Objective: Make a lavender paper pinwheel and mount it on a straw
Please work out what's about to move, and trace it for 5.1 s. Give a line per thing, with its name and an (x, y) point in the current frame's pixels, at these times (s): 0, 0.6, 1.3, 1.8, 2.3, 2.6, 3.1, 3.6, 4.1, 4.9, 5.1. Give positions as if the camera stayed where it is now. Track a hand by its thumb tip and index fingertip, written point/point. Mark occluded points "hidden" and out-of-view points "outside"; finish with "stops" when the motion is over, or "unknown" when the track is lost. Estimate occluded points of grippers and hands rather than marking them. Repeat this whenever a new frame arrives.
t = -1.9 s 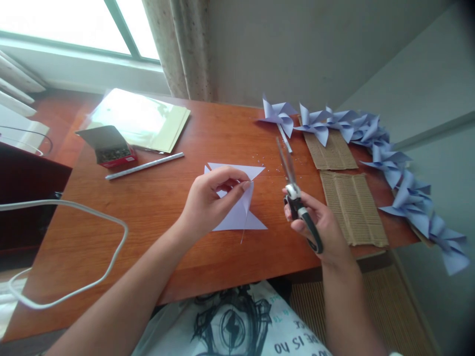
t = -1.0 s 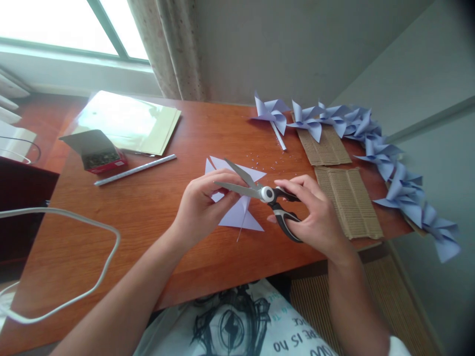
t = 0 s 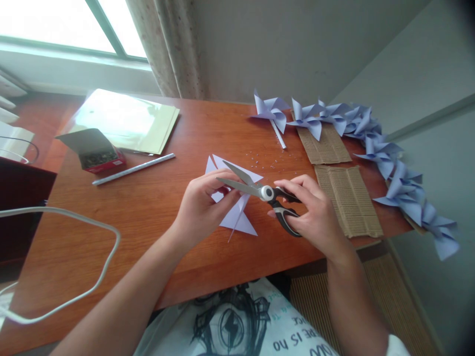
black-and-white scissors: (267, 193) (282, 173) (283, 163) (268, 165) (284, 182) stops
slit lavender paper square: (237, 205) (233, 205) (228, 203) (226, 204) (226, 205) (227, 206) (228, 205) (227, 211) (226, 214) stops
left hand: (245, 189)/(250, 192) (245, 185)/(242, 188) (241, 180)/(237, 181) (237, 179)/(234, 180) (236, 180)/(234, 182) (237, 180)/(234, 181) (237, 180)/(233, 181) (233, 183)/(237, 179) (238, 183)/(238, 183) (243, 183)/(239, 190) (243, 185)/(241, 192)
right hand: (271, 211)/(273, 185) (294, 182)/(270, 190) (268, 186)/(270, 177) (265, 188)/(270, 174) (293, 200)/(293, 188) (292, 200)/(293, 187) (257, 194)/(255, 184) (245, 185)/(243, 187) (246, 187)/(244, 189) stops

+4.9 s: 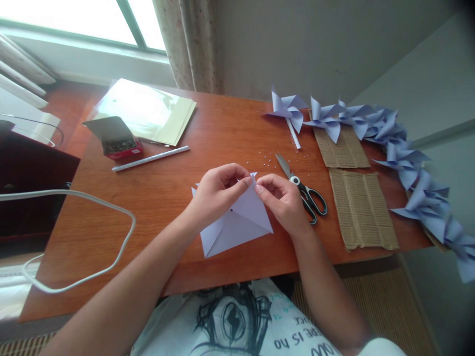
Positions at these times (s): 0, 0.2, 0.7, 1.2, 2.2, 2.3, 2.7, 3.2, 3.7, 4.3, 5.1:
slit lavender paper square: (233, 211) (234, 211) (236, 215) (247, 189) (238, 208) (239, 210) (231, 202) (232, 205) (229, 204) stops
left hand: (257, 180)/(252, 187) (257, 182)/(254, 189) (258, 186)/(254, 193) (219, 150)/(214, 145) (236, 174)/(231, 180) (237, 177)/(232, 183) (230, 166)/(232, 161) (245, 176)/(245, 177) (248, 173)/(245, 176) (250, 170)/(246, 175) (246, 172)/(245, 175)
right hand: (256, 188)/(257, 191) (256, 186)/(258, 190) (259, 189)/(261, 194) (284, 175)/(285, 176) (266, 165)/(263, 162) (247, 171)/(245, 168) (244, 169)/(246, 168) (247, 168)/(247, 166) (248, 170)/(243, 171) (249, 170)/(243, 171) (249, 172)/(240, 174)

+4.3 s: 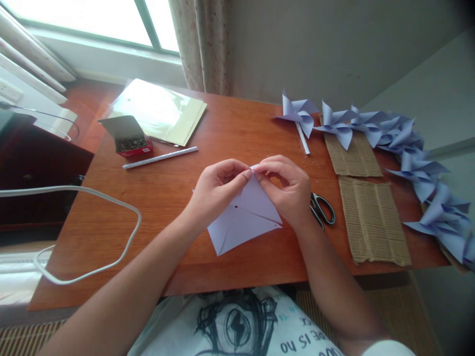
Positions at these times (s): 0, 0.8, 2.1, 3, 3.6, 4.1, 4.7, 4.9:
left hand: (259, 174)/(254, 179) (254, 176)/(253, 179) (256, 175)/(251, 181) (256, 175)/(253, 182) (251, 178)/(251, 184) (246, 180)/(251, 179) (246, 180)/(251, 178) (249, 180)/(251, 180)

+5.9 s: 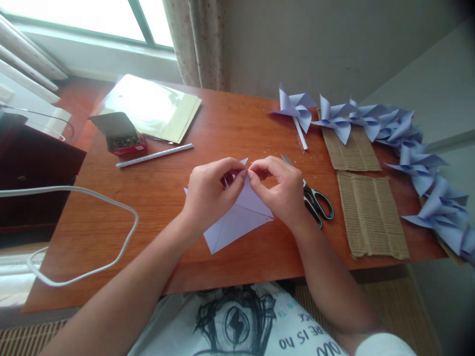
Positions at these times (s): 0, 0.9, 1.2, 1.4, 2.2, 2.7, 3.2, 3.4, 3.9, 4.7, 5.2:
slit lavender paper square: (235, 207) (239, 207) (240, 208) (237, 204) (236, 203) (237, 201) (242, 201) (243, 199) (239, 198) (237, 205) (235, 204)
left hand: (243, 175)/(246, 177) (242, 176)/(247, 177) (243, 176)/(248, 177) (243, 174)/(247, 174) (241, 174)/(243, 176) (242, 171)/(243, 175) (241, 171)/(244, 174) (241, 170)/(244, 172) (238, 166)/(241, 169) (249, 173)/(250, 176) (254, 175)/(250, 174)
right hand: (252, 172)/(250, 178) (252, 171)/(249, 177) (253, 172)/(249, 178) (254, 170)/(251, 173) (249, 172)/(245, 176) (251, 173)/(242, 171) (253, 171)/(245, 169) (252, 172)/(244, 167) (248, 175)/(236, 163) (251, 173)/(254, 173) (251, 173)/(254, 175)

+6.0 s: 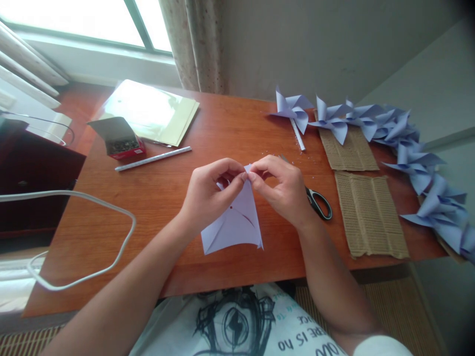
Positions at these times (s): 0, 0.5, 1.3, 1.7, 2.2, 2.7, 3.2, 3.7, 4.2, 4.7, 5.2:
black-and-white scissors: (308, 192) (308, 192) (297, 184) (300, 182) (289, 175) (277, 190) (279, 192) (280, 192) stops
slit lavender paper square: (232, 208) (232, 208) (231, 210) (234, 207) (236, 203) (241, 205) (240, 207) (242, 207) (243, 208) (245, 208) (243, 214)
left hand: (248, 178)/(246, 181) (248, 179)/(247, 182) (247, 177)/(246, 179) (247, 176)/(247, 179) (249, 176)/(247, 179) (249, 181)/(255, 182) (253, 183)/(256, 185) (257, 182)/(256, 185) (258, 184)/(257, 189) (259, 186)/(257, 191) (263, 196)/(261, 183)
right hand: (251, 176)/(250, 180) (251, 176)/(250, 182) (307, 211)/(312, 193) (307, 203)/(312, 188) (282, 210)/(288, 181) (289, 213)/(289, 181) (292, 211)/(292, 180) (292, 211)/(291, 180) (295, 213)/(293, 183) stops

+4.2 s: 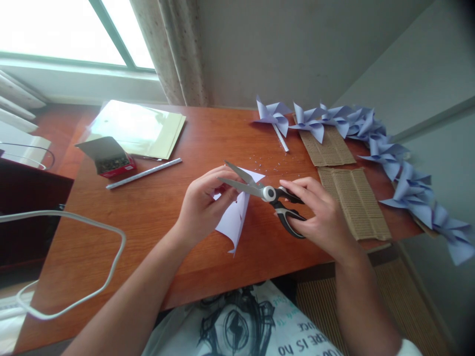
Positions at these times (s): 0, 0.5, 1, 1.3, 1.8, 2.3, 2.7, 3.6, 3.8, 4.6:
black-and-white scissors: (269, 194) (271, 194) (270, 193) (270, 193) (272, 194) (273, 194) (271, 194) (272, 196) (273, 197) (286, 173)
left hand: (246, 186)/(245, 191) (247, 188)/(246, 193) (251, 196)/(248, 186) (247, 191)/(248, 191) (245, 191)/(249, 192) (246, 191)/(251, 194) (248, 191)/(249, 193) (247, 193)/(251, 193) (247, 194)/(253, 192) (243, 183)/(238, 183)
right hand: (284, 209)/(278, 182) (287, 209)/(280, 182) (285, 207)/(280, 181) (286, 208)/(281, 183) (290, 209)/(283, 182) (294, 208)/(285, 182) (289, 211)/(281, 182) (291, 211)/(283, 182) (293, 211)/(284, 183) (298, 188)/(277, 192)

